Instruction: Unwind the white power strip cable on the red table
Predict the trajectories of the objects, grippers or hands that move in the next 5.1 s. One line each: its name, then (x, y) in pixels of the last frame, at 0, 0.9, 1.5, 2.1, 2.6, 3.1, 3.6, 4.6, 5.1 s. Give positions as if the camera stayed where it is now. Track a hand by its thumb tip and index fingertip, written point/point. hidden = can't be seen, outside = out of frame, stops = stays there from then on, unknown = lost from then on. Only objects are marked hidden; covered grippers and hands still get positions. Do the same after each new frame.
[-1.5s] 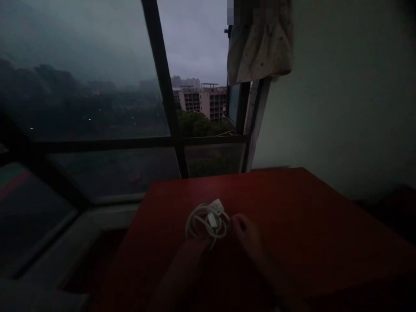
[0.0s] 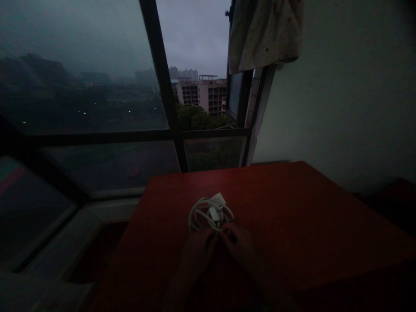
right hand: (222, 234)/(220, 231) (224, 215)/(222, 210) (222, 214)/(220, 209) (226, 213)/(219, 208) (227, 214)/(222, 212) (228, 210)/(219, 210) (226, 215)/(216, 212) (228, 212)/(220, 206) (232, 216)/(229, 215)

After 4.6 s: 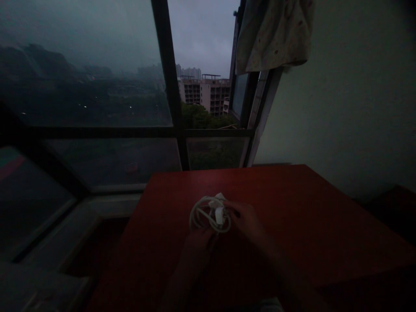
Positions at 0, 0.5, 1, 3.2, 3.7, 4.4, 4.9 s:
white power strip with cable: (211, 213) (211, 213) (211, 213) (223, 214) (223, 214) (219, 214) (217, 216)
right hand: (229, 211)/(221, 204) (233, 215)/(230, 214) (226, 233)/(221, 229) (228, 226)/(224, 226) (227, 226)/(223, 225) (224, 224)/(224, 223) (221, 226)/(220, 225)

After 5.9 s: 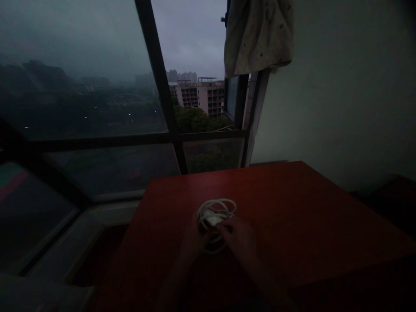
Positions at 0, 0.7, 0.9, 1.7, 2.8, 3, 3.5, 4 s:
white power strip with cable: (216, 222) (216, 220) (215, 222) (215, 222) (217, 222) (218, 222) (220, 220) (221, 215)
left hand: (213, 229)/(205, 209) (207, 220)/(205, 209) (206, 222)/(206, 207) (206, 224)/(210, 209) (208, 221)/(208, 209) (212, 216)/(207, 209) (213, 206)/(209, 204) (206, 208)/(204, 200)
right hand: (220, 225)/(220, 228) (229, 230)/(226, 229) (227, 234)/(224, 235) (229, 239)/(226, 240) (237, 233)/(233, 233) (234, 232)/(230, 231) (228, 236)/(226, 223) (254, 209)/(254, 202)

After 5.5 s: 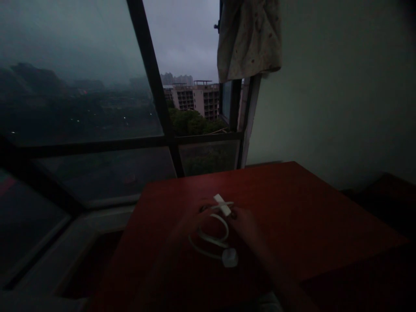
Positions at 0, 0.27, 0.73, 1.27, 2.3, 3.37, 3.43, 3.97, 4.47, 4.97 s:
white power strip with cable: (215, 225) (214, 226) (208, 225) (209, 225) hidden (214, 217) (214, 217) (215, 215) (217, 221) (211, 220)
left hand: (213, 208)/(218, 205) (210, 203)/(214, 202) (204, 201)/(208, 200) (205, 205)/(205, 204) unknown
right hand: (227, 220)/(224, 217) (226, 211)/(226, 208) (222, 209)/(218, 195) (224, 202)/(221, 195) (244, 214)/(241, 209) (249, 220)/(245, 213) (246, 218)/(244, 209) (241, 220)/(237, 200) (238, 219)/(232, 216) (234, 213)/(226, 210)

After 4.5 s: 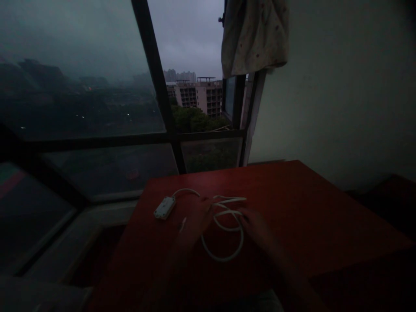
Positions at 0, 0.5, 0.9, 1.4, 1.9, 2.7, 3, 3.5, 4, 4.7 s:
white power strip with cable: (218, 218) (212, 216) (210, 213) (206, 212) (208, 207) (207, 207) (207, 206) (210, 206) (210, 210) (202, 219)
left hand: (212, 207)/(218, 200) (239, 239)/(242, 232) (202, 276)/(214, 271) (211, 240)/(211, 224) (217, 222)/(221, 217) (205, 240)/(210, 237) (206, 236)/(210, 236) (194, 244)/(202, 239) (180, 258)/(192, 252) (165, 251)/(173, 246)
right hand: (239, 216)/(233, 214) (235, 210)/(228, 207) (242, 191)/(239, 193) (237, 201)/(235, 207) (241, 185)/(241, 191) (243, 179)/(245, 188) (243, 178)/(246, 189) (254, 176)/(255, 180) (253, 181)/(251, 187) (258, 240)/(252, 238)

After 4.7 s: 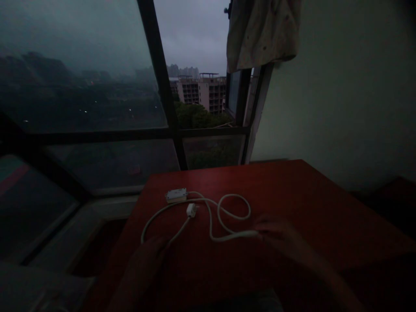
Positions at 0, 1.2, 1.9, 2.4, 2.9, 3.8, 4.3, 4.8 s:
white power strip with cable: (203, 215) (201, 220) (206, 220) (206, 219) (203, 216) (202, 223) (204, 218) (216, 218)
left hand: (166, 246)/(173, 241) (200, 252)/(209, 242) (211, 256)/(220, 248) (216, 252)/(225, 244) (225, 243)/(229, 231) (202, 234)/(204, 229) (196, 235)/(198, 230) (213, 242)/(214, 224)
right hand: (259, 237)/(252, 235) (238, 218)/(229, 210) (236, 195)/(227, 194) (233, 204)/(231, 205) (230, 259)/(209, 234) (237, 221)/(235, 215) (250, 192)/(245, 190) (262, 193)/(254, 186)

